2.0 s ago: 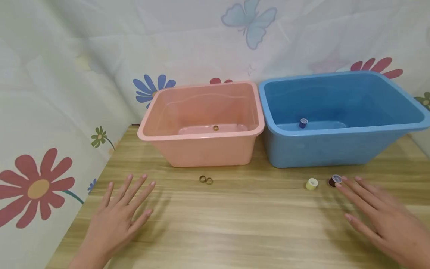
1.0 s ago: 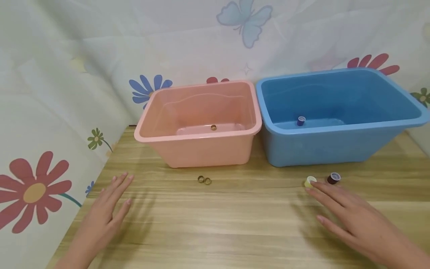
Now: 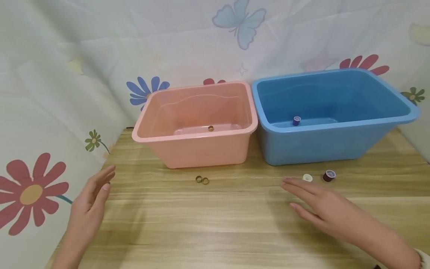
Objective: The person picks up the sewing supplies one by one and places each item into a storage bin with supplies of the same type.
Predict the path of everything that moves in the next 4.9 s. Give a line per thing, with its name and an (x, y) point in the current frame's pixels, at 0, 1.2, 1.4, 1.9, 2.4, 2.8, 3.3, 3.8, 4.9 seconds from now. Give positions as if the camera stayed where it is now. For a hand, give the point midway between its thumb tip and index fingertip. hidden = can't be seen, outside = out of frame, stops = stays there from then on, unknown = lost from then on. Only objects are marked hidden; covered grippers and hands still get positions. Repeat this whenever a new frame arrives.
gold ring thimble: (206, 181) (206, 181) (206, 181) (206, 181) (206, 181) (206, 181) (206, 180) (206, 180) (218, 170)
left hand: (110, 174) (129, 135) (129, 130) (136, 128) stops
right hand: (279, 193) (244, 185) (235, 180) (215, 179) (204, 177) (203, 178) (202, 179) (202, 178) (213, 170)

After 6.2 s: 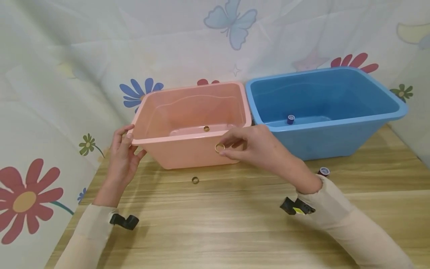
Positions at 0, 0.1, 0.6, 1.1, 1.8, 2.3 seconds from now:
gold ring thimble: (220, 148) (220, 146) (215, 138) (208, 123) (207, 108) (206, 100)
right hand: (217, 150) (216, 149) (211, 140) (205, 127) (204, 112) (201, 103)

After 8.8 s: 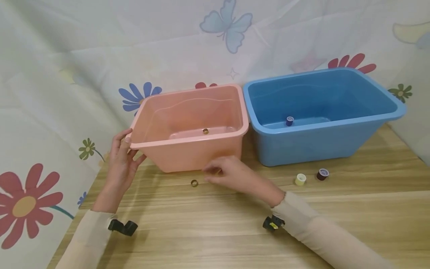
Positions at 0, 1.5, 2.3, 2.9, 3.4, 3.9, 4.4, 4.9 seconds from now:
gold ring thimble: (194, 183) (194, 183) (196, 180) (199, 169) (200, 168) (203, 162) (207, 156) (212, 150)
right hand: (201, 175) (190, 183) (192, 179) (194, 170) (195, 168) (197, 162) (201, 155) (205, 150)

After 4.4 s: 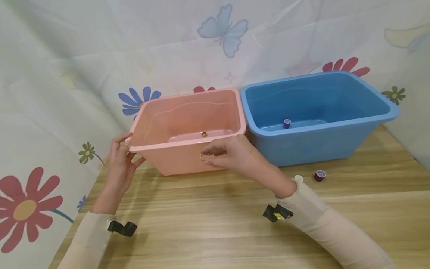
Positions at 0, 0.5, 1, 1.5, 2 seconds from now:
gold ring thimble: (205, 157) (209, 152) (210, 142) (208, 135) (203, 122)
right hand: (199, 157) (203, 152) (204, 144) (203, 139) (200, 126)

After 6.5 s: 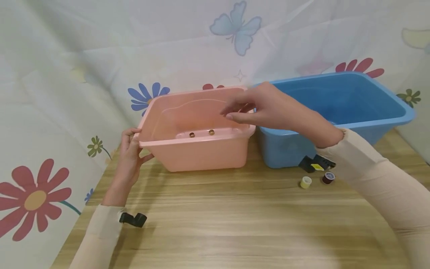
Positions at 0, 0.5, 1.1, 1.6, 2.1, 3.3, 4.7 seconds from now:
dark brown thread spool: (329, 178) (329, 178) (329, 178) (329, 178) (329, 178) (329, 178) (329, 169)
right hand: (222, 120) (240, 133) (264, 161) (287, 173) (316, 173) (323, 174) (322, 168)

